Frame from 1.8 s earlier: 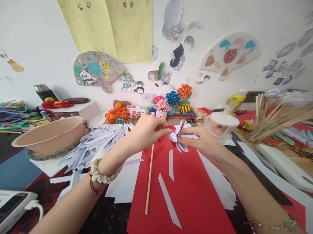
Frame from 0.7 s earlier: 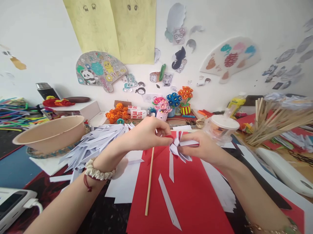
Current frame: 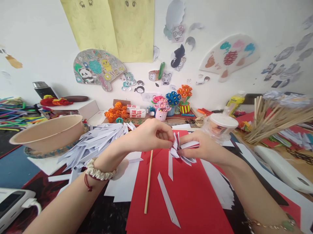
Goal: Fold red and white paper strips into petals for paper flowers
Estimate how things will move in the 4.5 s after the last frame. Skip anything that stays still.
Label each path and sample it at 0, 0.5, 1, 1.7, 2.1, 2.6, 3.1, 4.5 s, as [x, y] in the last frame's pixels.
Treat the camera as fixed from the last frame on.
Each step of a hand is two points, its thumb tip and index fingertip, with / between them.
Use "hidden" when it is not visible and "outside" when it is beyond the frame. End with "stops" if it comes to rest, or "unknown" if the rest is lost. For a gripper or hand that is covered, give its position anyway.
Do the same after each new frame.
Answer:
red and white folded paper flower: [179, 148] [180, 149] [173, 123] [187, 124] [187, 126] [185, 126] [184, 126] [186, 141]
left hand: [171, 146]/[173, 149] [168, 147]/[171, 151] [168, 125]/[165, 124] [183, 124]/[177, 127] [183, 121]/[180, 126] [185, 125]/[181, 128] [173, 123]/[175, 129] [178, 126]/[170, 137]
right hand: [179, 154]/[175, 158] [178, 156]/[174, 160] [174, 135]/[180, 119] [182, 130]/[178, 126] [184, 132]/[175, 125] [183, 131]/[177, 129] [178, 132]/[174, 123] [181, 139]/[178, 144]

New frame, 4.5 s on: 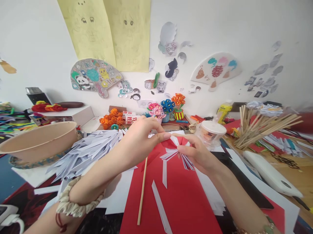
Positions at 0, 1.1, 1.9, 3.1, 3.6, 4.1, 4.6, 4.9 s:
red and white folded paper flower: [178, 148] [181, 152] [183, 152] [187, 148] [185, 142] [181, 134] stops
left hand: [170, 134]/[163, 145] [178, 141]/[170, 150] [178, 141]/[172, 149] [177, 138]/[175, 145] [174, 128]/[172, 135] [179, 132]/[177, 139] [174, 129]/[175, 137] [173, 128]/[175, 139]
right hand: [173, 147]/[172, 150] [178, 151]/[174, 154] [179, 147]/[178, 154] [184, 145]/[181, 153] [188, 139]/[182, 148] [178, 144]/[170, 139] [177, 145]/[171, 143] [177, 146]/[170, 143]

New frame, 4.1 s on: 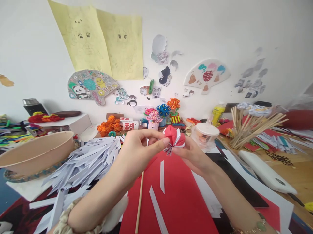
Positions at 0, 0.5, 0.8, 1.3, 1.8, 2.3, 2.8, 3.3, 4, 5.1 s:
red and white folded paper flower: [174, 139] [173, 141] [173, 141] [172, 142] [172, 141] [174, 140] [175, 142] [173, 145] [171, 154] [175, 138]
left hand: [170, 137]/[170, 144] [167, 134]/[168, 142] [166, 133]/[168, 144] [167, 133]/[168, 147] [165, 136]/[165, 142] [165, 136]/[166, 145] [168, 136]/[169, 148] [167, 132]/[169, 135] [171, 144]/[165, 154] [175, 155]/[172, 149]
right hand: [171, 149]/[164, 144] [170, 149]/[165, 147] [170, 151]/[164, 148] [168, 154]/[164, 151] [166, 151]/[165, 151] [166, 151]/[164, 148] [168, 151]/[166, 151] [170, 156]/[168, 156] [166, 171]/[162, 161] [183, 139]/[168, 122]

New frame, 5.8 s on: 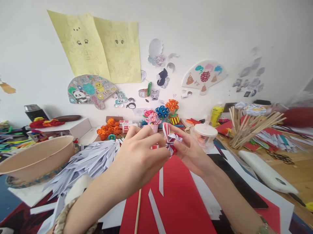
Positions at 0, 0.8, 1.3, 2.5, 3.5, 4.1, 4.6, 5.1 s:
red and white folded paper flower: [171, 139] [170, 137] [165, 138] [170, 136] [177, 137] [168, 140] [172, 142] [171, 150]
left hand: [167, 151]/[164, 161] [161, 145]/[162, 153] [165, 150]/[169, 158] [146, 134]/[148, 137] [160, 144]/[163, 149] [162, 146]/[163, 134] [161, 137]/[161, 133] [173, 161]/[170, 137]
right hand: [174, 141]/[166, 124] [184, 137]/[171, 123] [177, 145]/[160, 131] [189, 140]/[167, 134] [172, 137]/[165, 140] [165, 140]/[161, 138] [170, 139]/[169, 146] [170, 149]/[166, 155]

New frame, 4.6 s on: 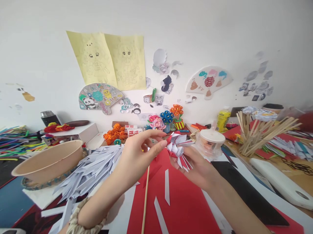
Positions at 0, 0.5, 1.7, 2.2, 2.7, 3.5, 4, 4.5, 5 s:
red and white folded paper flower: [178, 148] [178, 156] [180, 147] [177, 148] [172, 151] [176, 148] [178, 149] [175, 150] [175, 152]
left hand: [167, 143]/[167, 138] [180, 167]/[176, 143] [163, 150]/[163, 156] [162, 152]/[162, 160] [151, 155]/[153, 162] [162, 145]/[164, 148] [165, 149]/[164, 153] [155, 149]/[159, 153] [159, 151]/[157, 166]
right hand: [176, 145]/[175, 152] [177, 155]/[172, 161] [176, 145]/[173, 146] [173, 147]/[171, 147] [168, 150]/[168, 155] [172, 145]/[169, 141] [173, 148]/[169, 142] [171, 148]/[166, 144] [167, 152]/[172, 160]

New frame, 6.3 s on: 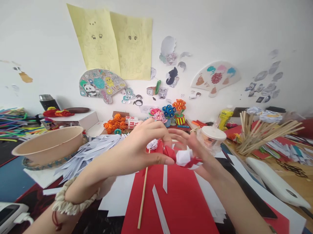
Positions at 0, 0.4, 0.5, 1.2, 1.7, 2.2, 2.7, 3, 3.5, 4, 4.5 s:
red and white folded paper flower: [182, 156] [177, 144] [177, 143] [181, 139] [181, 137] [176, 142] [176, 146] [179, 144] [178, 143] [181, 136] [181, 137]
left hand: [172, 160]/[169, 154] [169, 144]/[167, 145] [170, 142]/[168, 145] [177, 147]/[175, 149] [176, 138]/[176, 148] [174, 135]/[173, 134] [182, 140]/[171, 143] [181, 140]/[169, 144] [178, 136]/[167, 143] [176, 133]/[168, 135] [179, 138]/[169, 144]
right hand: [195, 132]/[172, 133] [170, 156]/[171, 137] [171, 154]/[173, 131] [175, 149]/[183, 123] [177, 146]/[184, 124] [174, 151]/[178, 127] [178, 154]/[184, 119] [182, 150]/[192, 117] [184, 153]/[185, 116] [185, 143]/[192, 114] [188, 143]/[194, 117]

